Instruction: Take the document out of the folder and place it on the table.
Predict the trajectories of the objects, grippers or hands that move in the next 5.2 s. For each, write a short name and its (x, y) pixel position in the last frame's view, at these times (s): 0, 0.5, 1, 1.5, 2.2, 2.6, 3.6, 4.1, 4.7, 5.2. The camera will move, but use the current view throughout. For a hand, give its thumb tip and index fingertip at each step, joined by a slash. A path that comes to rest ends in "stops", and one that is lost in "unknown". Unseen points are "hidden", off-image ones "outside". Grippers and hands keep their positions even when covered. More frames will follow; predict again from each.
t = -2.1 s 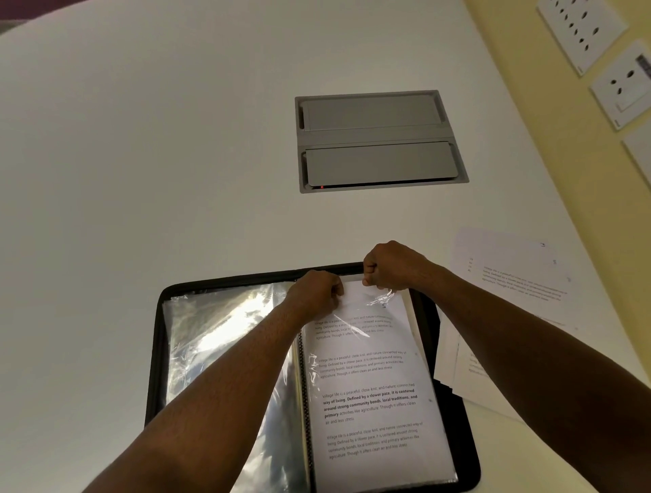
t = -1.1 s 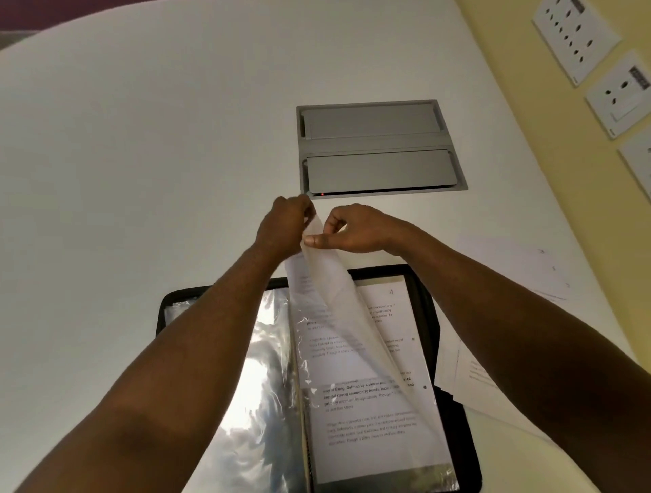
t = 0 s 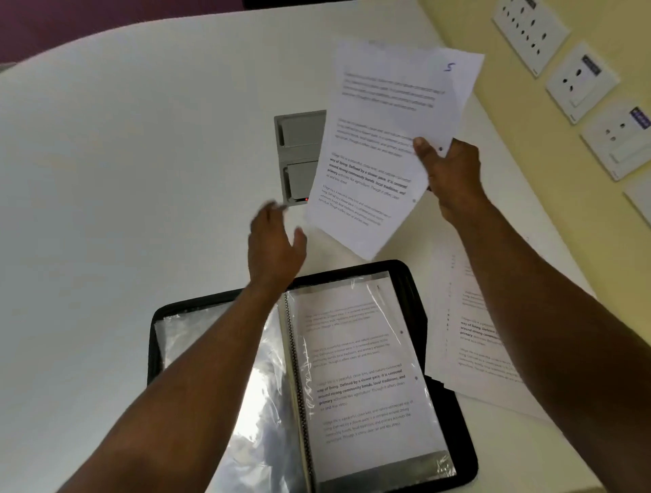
printed sheet numbered 5: (384, 142) (485, 255) (498, 314) (503, 299) stops
left hand: (299, 228)/(283, 206) (353, 279)/(336, 297) (360, 297)/(365, 277) (329, 284)/(341, 276) (149, 313)/(142, 307) (291, 331)/(287, 306) (312, 315)/(315, 311) (323, 311)/(327, 305) (324, 312)/(326, 305) (331, 316)/(325, 306)
right hand: (414, 141)/(417, 133) (521, 234)/(516, 236) (542, 285)/(568, 285) (372, 359)/(367, 348) (194, 453)/(202, 413) (306, 336)/(305, 323) (364, 315)/(353, 301) (347, 293)/(334, 287) (353, 282)/(347, 274) (340, 286)/(345, 281)

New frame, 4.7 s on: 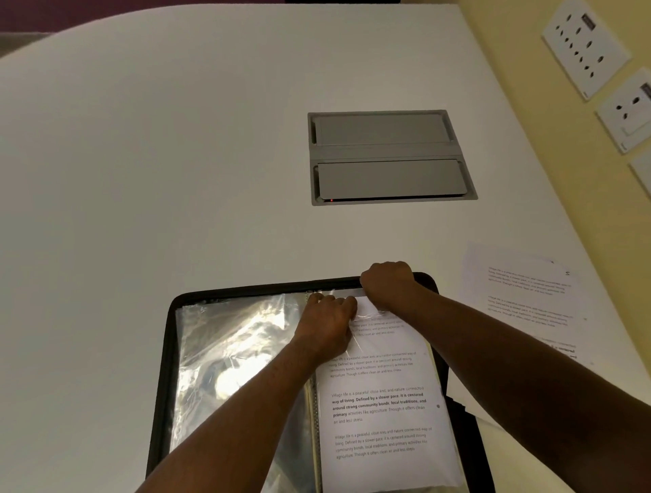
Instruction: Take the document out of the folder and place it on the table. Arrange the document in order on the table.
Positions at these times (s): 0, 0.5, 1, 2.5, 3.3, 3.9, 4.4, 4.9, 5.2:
printed sheet numbered 4: (380, 384) (381, 384) (379, 377) (501, 310) (512, 341) (509, 341) (544, 361) (579, 352) outside
stack of printed sheets: (529, 325) (529, 325) (529, 325) (529, 325) (529, 325) (520, 349) (554, 365) (588, 355) outside
left hand: (348, 319)/(350, 311) (355, 323)/(349, 312) (353, 326)/(351, 305) (383, 364)/(379, 314) (393, 372)/(380, 328) (494, 341)/(463, 311) (502, 343)/(473, 321) (537, 326)/(536, 314) (580, 294)/(593, 264)
right hand: (380, 291)/(374, 282) (365, 293)/(371, 289) (379, 279)/(378, 276) (567, 234)/(566, 233) (551, 332)/(594, 334) (570, 382)/(582, 385) (589, 408)/(577, 384) (623, 395)/(609, 370) outside

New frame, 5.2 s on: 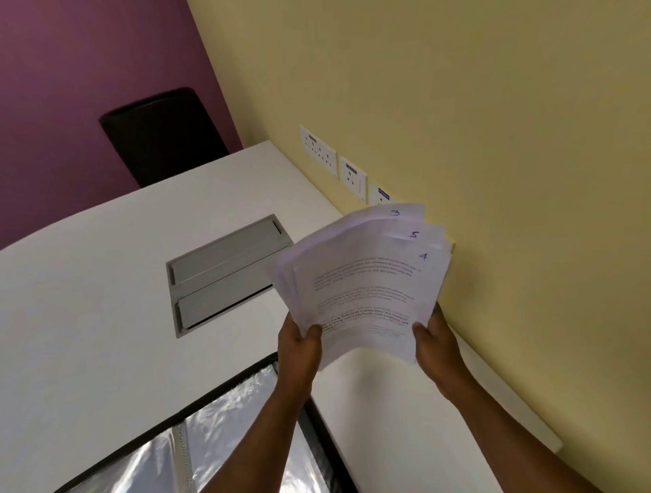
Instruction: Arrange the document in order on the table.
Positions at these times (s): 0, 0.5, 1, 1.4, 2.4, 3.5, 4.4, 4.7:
printed sheet numbered 4: (364, 303) (361, 305) (357, 294) (351, 300) (221, 311) stops
stack of printed sheets: (364, 297) (362, 299) (352, 285) (342, 291) (216, 308) (222, 314) stops
left hand: (321, 326)/(316, 303) (325, 316)/(314, 289) (319, 313)/(314, 292) (311, 322)/(308, 305) (192, 331)/(180, 328) outside outside/(233, 460) (283, 484)/(265, 433)
right hand: (416, 325)/(413, 294) (407, 315)/(407, 300) (399, 307)/(398, 291) (390, 308)/(392, 290) (255, 300)/(263, 294) outside/(245, 454) (263, 444)/(266, 454) outside

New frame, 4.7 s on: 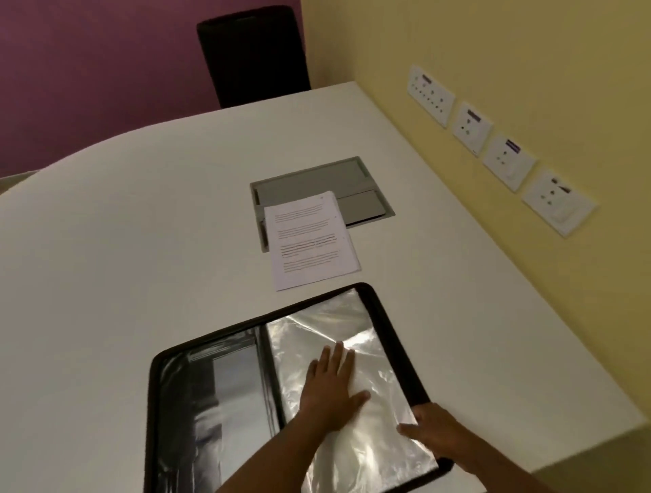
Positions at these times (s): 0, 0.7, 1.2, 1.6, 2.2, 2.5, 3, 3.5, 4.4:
black zip folder with clear sleeves: (282, 412) (282, 412) (282, 412) (294, 413) (359, 391) (410, 375) (438, 373) (443, 372) (458, 359)
left hand: (369, 390)/(350, 347) (382, 332)/(358, 296) (350, 321)/(334, 294) (231, 396)/(198, 386) (300, 380)/(270, 360) (347, 374)/(322, 347) (382, 374)/(356, 348) (385, 373)/(358, 343) (281, 322)/(262, 311)
right hand: (396, 427)/(412, 428) (409, 442)/(428, 442) (348, 412)/(349, 374) (343, 416)/(341, 377) (420, 389)/(415, 354) (480, 363)/(480, 336) (516, 355)/(515, 326) (513, 342)/(517, 323) (346, 304)/(352, 290)

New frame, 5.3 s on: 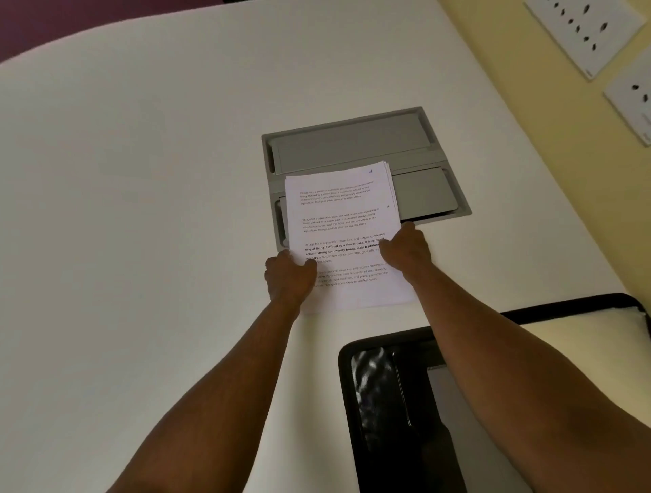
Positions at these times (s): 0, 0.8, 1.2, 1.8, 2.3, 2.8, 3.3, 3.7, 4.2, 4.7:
printed sheet numbered 4: (344, 238) (320, 351) outside outside outside outside outside outside outside outside
stack of printed sheets: (344, 238) (321, 348) outside outside outside outside outside outside outside outside
left hand: (315, 257)/(296, 255) (257, 363)/(269, 346) outside outside outside outside outside/(167, 489) outside/(151, 488) outside/(150, 481) outside/(137, 478)
right hand: (382, 241)/(399, 233) (377, 344)/(377, 332) outside/(322, 471) outside outside (278, 487)/(290, 471) (278, 480)/(294, 476) (297, 473)/outside (276, 483)/(275, 485) (270, 492)/outside

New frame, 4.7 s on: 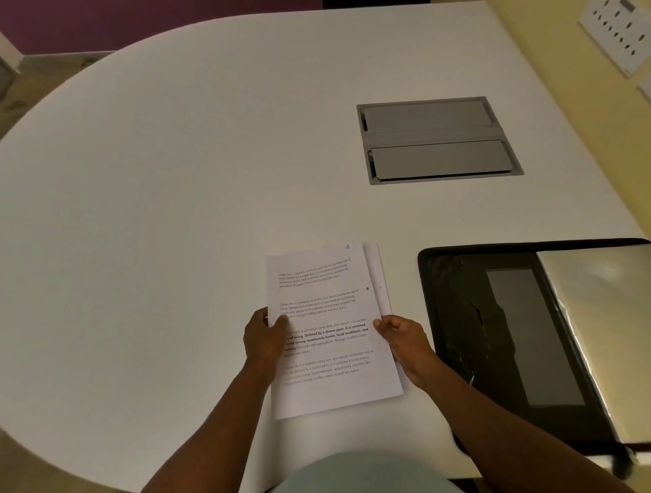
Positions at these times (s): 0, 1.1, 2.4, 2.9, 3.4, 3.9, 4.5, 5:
printed sheet numbered 4: (325, 327) (277, 343) stops
left hand: (282, 317)/(275, 309) (322, 313)/(320, 321) (298, 292)/(307, 315) (308, 306)/(278, 273) (329, 307)/(323, 292) (319, 314)/(322, 296) stops
right hand: (375, 322)/(370, 326) (366, 324)/(371, 306) (372, 308)/(364, 311) (374, 309)/(372, 321) (366, 310)/(379, 318) (381, 305)/(389, 307) (380, 299)/(389, 278) (376, 292)/(383, 293)

